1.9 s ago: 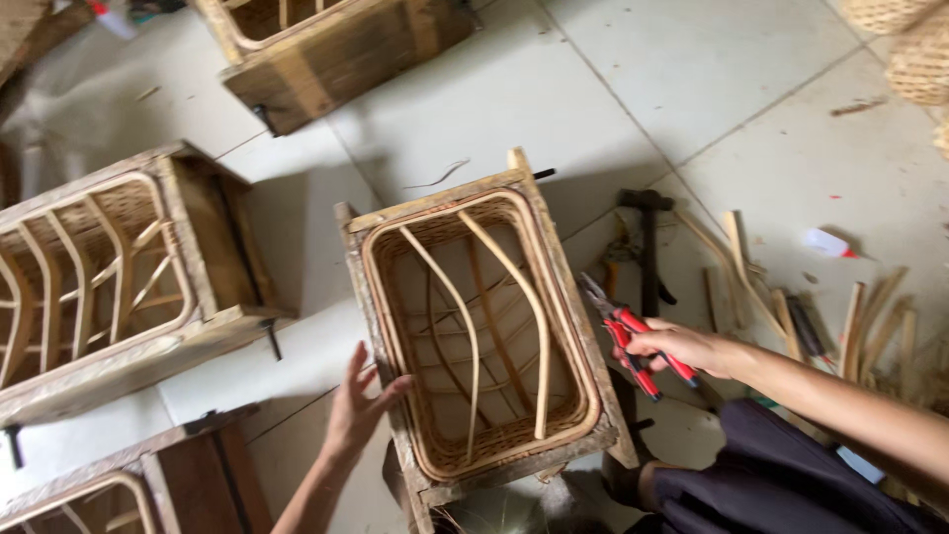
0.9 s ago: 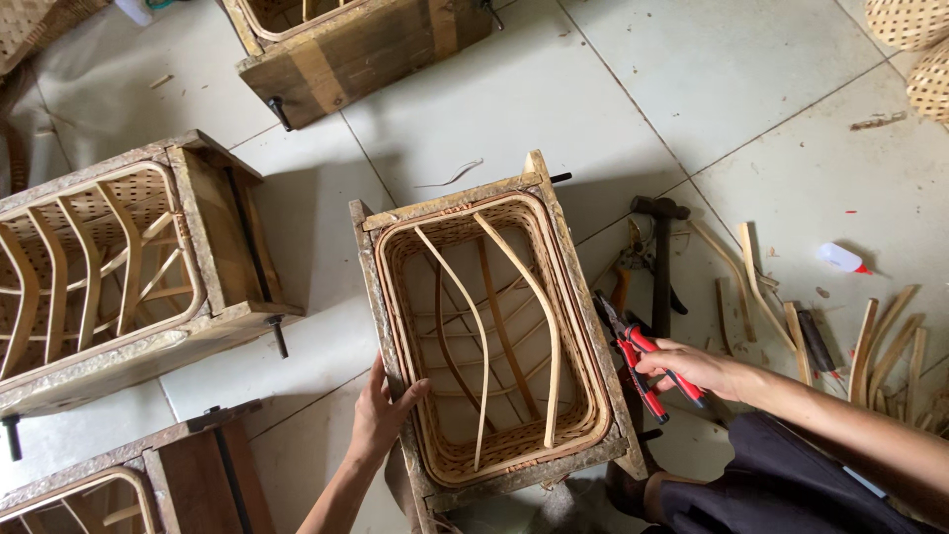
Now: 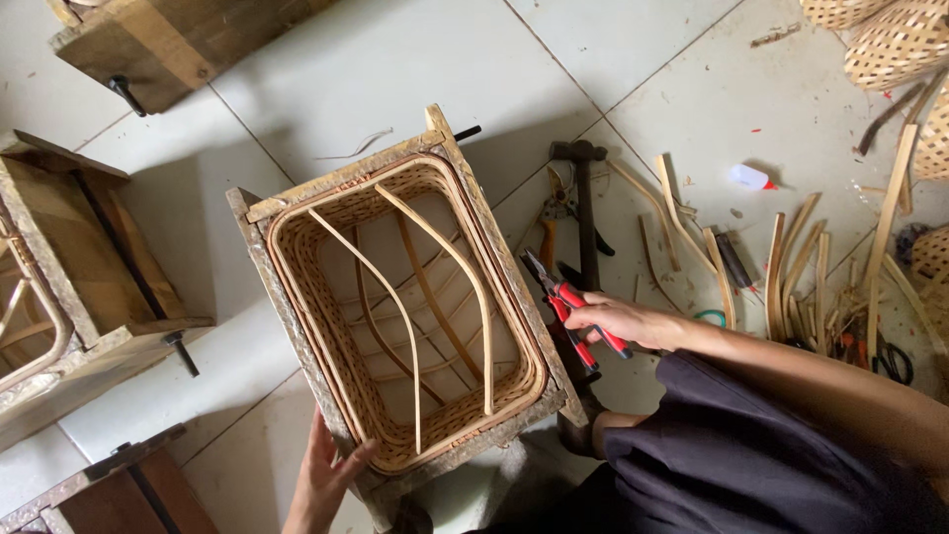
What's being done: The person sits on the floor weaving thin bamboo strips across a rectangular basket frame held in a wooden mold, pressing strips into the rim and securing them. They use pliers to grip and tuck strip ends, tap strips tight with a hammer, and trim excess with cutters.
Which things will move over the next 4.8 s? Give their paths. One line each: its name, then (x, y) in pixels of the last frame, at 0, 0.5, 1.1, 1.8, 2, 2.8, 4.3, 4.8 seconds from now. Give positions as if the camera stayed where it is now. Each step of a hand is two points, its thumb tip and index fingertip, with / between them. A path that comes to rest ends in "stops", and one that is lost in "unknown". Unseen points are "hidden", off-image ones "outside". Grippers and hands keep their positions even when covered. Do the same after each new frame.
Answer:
wooden mold with woven basket: (403, 309) (402, 305) (398, 317) (398, 317) (397, 312) (419, 321) (413, 314) (420, 303)
red-handled pliers: (568, 304) (566, 316) (580, 434) (565, 436) (571, 413) (572, 389) (577, 382) (821, 349)
left hand: (375, 441)/(320, 392) (388, 444)/(330, 393) (487, 350)/(528, 335) (344, 218)/(325, 163) (325, 205)/(307, 174) (499, 278)/(526, 263) (538, 297)/(561, 283) (433, 465)/(489, 447)
right hand: (571, 315)/(572, 323) (563, 328)/(571, 334) (577, 424)/(548, 413) (547, 450)/(542, 414) (555, 423)/(550, 400) (553, 383)/(530, 362) (550, 379)/(529, 366) (780, 387)/(718, 318)

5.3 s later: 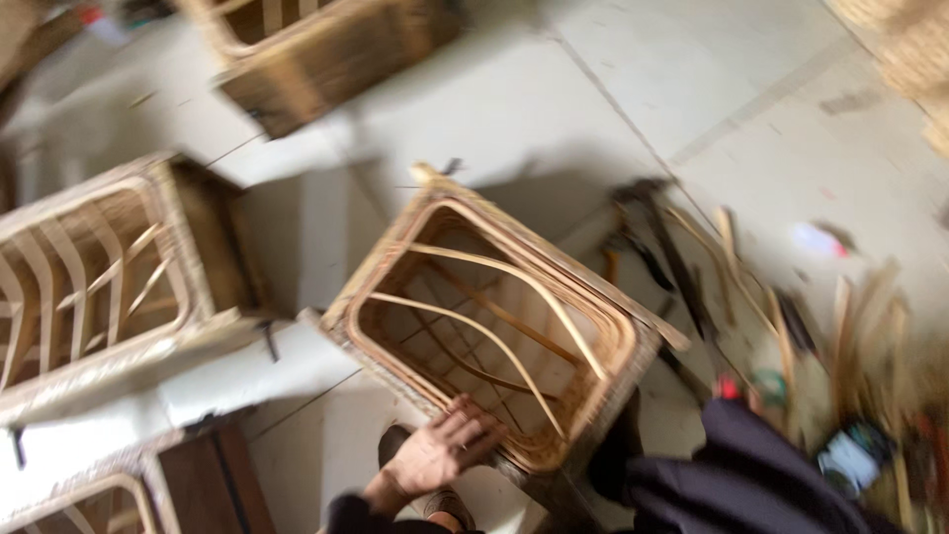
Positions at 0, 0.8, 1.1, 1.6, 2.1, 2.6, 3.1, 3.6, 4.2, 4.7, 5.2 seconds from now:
wooden mold with woven basket: (489, 326) (497, 321) (496, 322) (455, 276) (463, 296) (465, 292) (464, 294) (465, 292) (467, 293) (468, 293) (441, 304)
red-handled pliers: (727, 386) hidden hidden hidden hidden (670, 454) stops
dark-bladed knife: (685, 374) (685, 374) (685, 374) (685, 374) (685, 374) (654, 344) (650, 350) (637, 344) (572, 348) (590, 350) (624, 368)
left hand: (473, 455)/(504, 429) (451, 425)/(460, 387) (445, 434)/(455, 386) (454, 384)/(455, 341) (514, 381)/(511, 357) (513, 379)/(518, 355) (512, 376)/(516, 357) (514, 374)/(518, 355) (514, 374)/(521, 355) (515, 374)/(518, 355) (503, 401)/(503, 362)
right hand: (685, 383)/(681, 348) (607, 408)/(607, 373) (608, 418)/(606, 383) (591, 289)/(581, 282) (619, 264)/(614, 248) (646, 339)/(639, 327) (651, 354)/(646, 340) (626, 364)/(612, 348) (571, 373)/(548, 354) (583, 399)/(559, 355) (567, 411)/(548, 368)

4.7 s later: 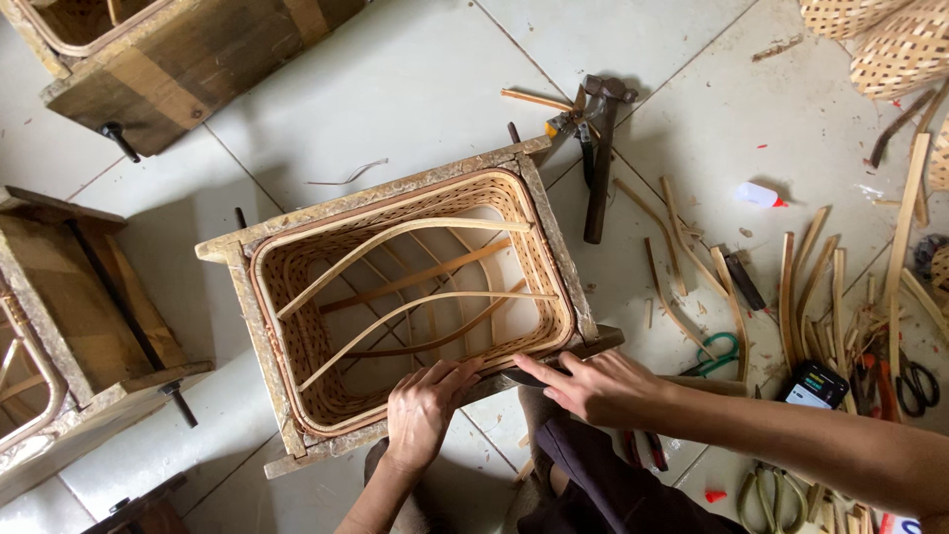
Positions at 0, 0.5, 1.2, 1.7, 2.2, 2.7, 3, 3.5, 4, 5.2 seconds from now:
wooden mold with woven basket: (409, 301) (382, 317) (386, 335) (408, 337) (409, 333) (407, 335) (409, 330) (409, 330) (408, 323) (391, 339)
dark-bladed knife: (546, 366) (579, 384) (649, 334) (638, 385) stops
thin bamboo strip: (660, 294) (660, 294) (660, 294) (688, 255) (517, 284) (505, 295) (506, 297) (507, 303) (509, 306) (500, 286)
left hand: (473, 382)/(474, 360) (466, 410)/(459, 369) (470, 439)/(465, 399) (488, 428)/(479, 391) (490, 431)/(484, 387) (492, 432)/(482, 390) (439, 355)/(444, 331) (442, 328)/(446, 314) (429, 222)/(420, 207) (392, 252)/(401, 237)
right hand: (548, 394)/(518, 353) (533, 412)/(508, 369) (602, 318)/(604, 303) (655, 224)/(658, 214) (477, 200)/(466, 209) (461, 216)/(453, 219) (461, 219)/(453, 227) (456, 222)/(452, 237) (460, 237)/(454, 200) (475, 230)/(471, 220)

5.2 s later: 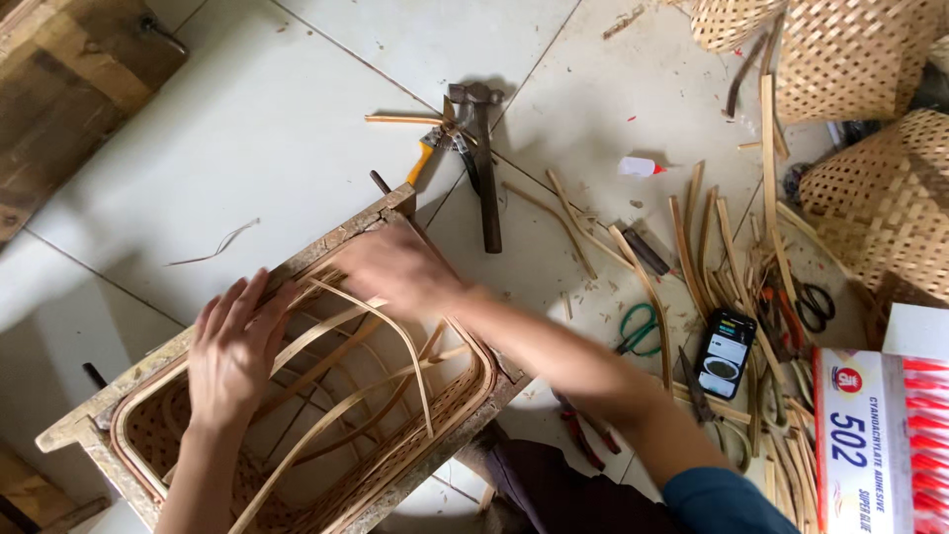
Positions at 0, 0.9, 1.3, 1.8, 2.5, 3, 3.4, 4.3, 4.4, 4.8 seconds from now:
wooden mold with woven basket: (297, 403) (332, 377) (333, 374) (330, 372) (323, 376) (321, 379) (305, 408) (332, 372) stops
curved bamboo strip: (559, 220) (368, 307) (339, 358) (374, 348) (374, 350) (367, 355) (303, 367) stops
wide bent bamboo strip: (578, 227) (578, 227) (578, 227) (578, 227) (578, 227) (578, 227) (578, 227) (323, 354) (295, 375) (310, 377)
left hand: (277, 309)/(282, 291) (401, 489)/(376, 450) (408, 484)/(383, 447) (272, 306)/(267, 284) (271, 287)/(268, 284) (269, 289)/(267, 285) (213, 342)/(222, 329) (213, 329)/(206, 325) stops
right hand: (365, 263)/(359, 253) (344, 208)/(333, 212) (312, 283)/(312, 292) (347, 287)/(345, 275) (338, 298)/(338, 292) (338, 304)/(344, 310) (408, 244)/(399, 244) (283, 249)/(272, 251) (243, 295)/(241, 300) (264, 302)/(264, 312)

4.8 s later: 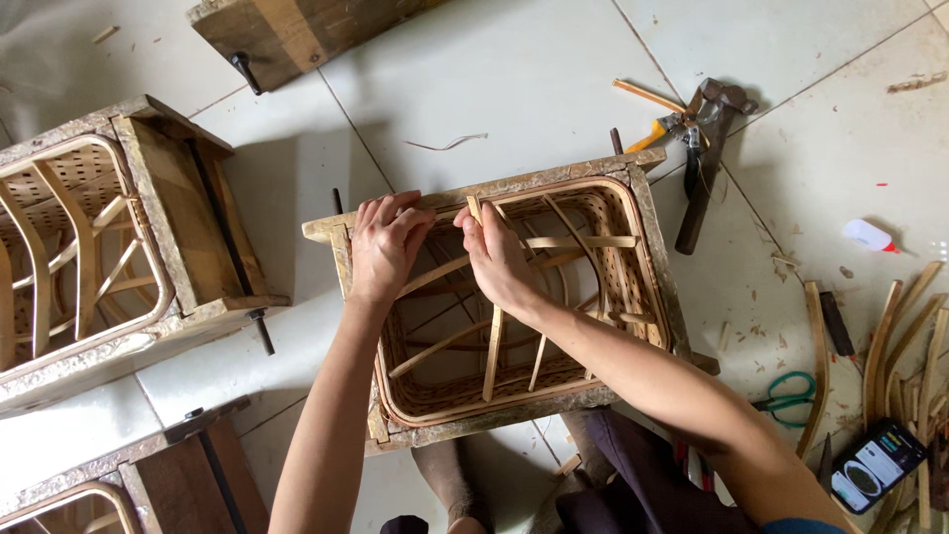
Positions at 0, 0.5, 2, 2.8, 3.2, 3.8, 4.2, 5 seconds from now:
wooden mold with woven basket: (507, 301) (507, 299) (503, 306) (515, 289) (515, 290) (512, 289) (513, 290) (516, 282)
orange-tinted bamboo strip: (651, 96) (651, 96) (666, 2) (467, 290) (470, 301) (477, 303) (478, 304) (468, 321)
left hand: (427, 222)/(424, 215) (428, 221)/(423, 215) (389, 247)/(386, 239) (409, 216)/(401, 209) (409, 218)/(405, 208) (405, 217)/(400, 211) (406, 219)/(400, 212) (403, 377)/(370, 328)
right hand: (469, 220)/(461, 229) (475, 250)/(472, 250) outside (427, 206)/(427, 213) (428, 222)/(429, 235) (437, 242)/(439, 249) (444, 247)/(442, 256) (680, 262)/(669, 249)

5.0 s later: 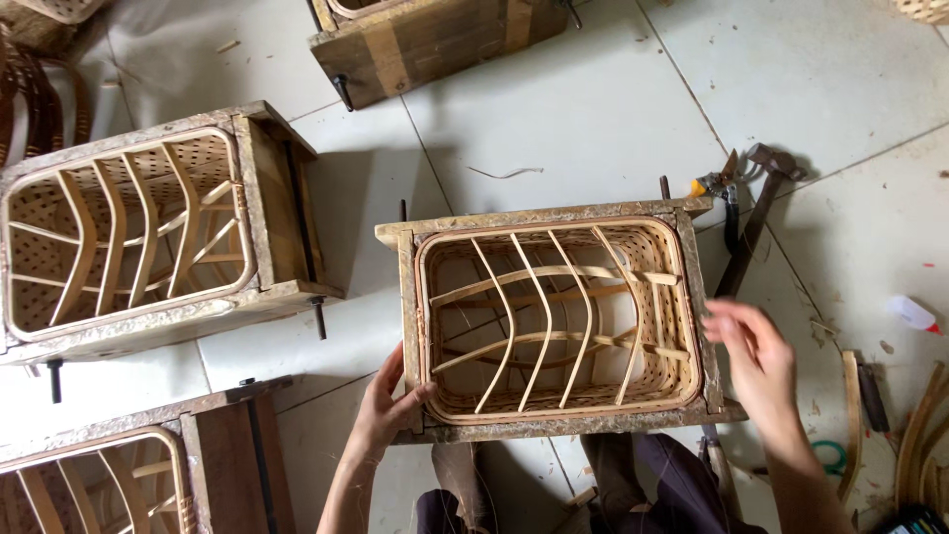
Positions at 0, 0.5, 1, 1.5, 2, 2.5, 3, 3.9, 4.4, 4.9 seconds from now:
wooden mold with woven basket: (553, 319) (558, 318) (515, 340) (495, 345) (492, 340) (478, 326) (485, 332) (503, 337) stops
hammer: (756, 217) (756, 217) (756, 217) (756, 217) (756, 217) (756, 217) (770, 239) (744, 456) (754, 453) (748, 342)
left hand: (434, 393)/(408, 342) (430, 421)/(407, 361) (454, 438)/(442, 398) (561, 437)/(619, 424) (538, 435)/(600, 421) (537, 440)/(576, 420) (537, 453)/(581, 427) (568, 447)/(619, 415) stops
right hand: (720, 324)/(709, 310) (715, 361)/(712, 347) (717, 397)/(711, 381) (744, 453)/(740, 434) (673, 449)/(686, 428) (701, 417)/(710, 401) (714, 245)/(722, 253) (721, 477)/(731, 453) (734, 478)/(739, 445) (727, 370)/(732, 351)

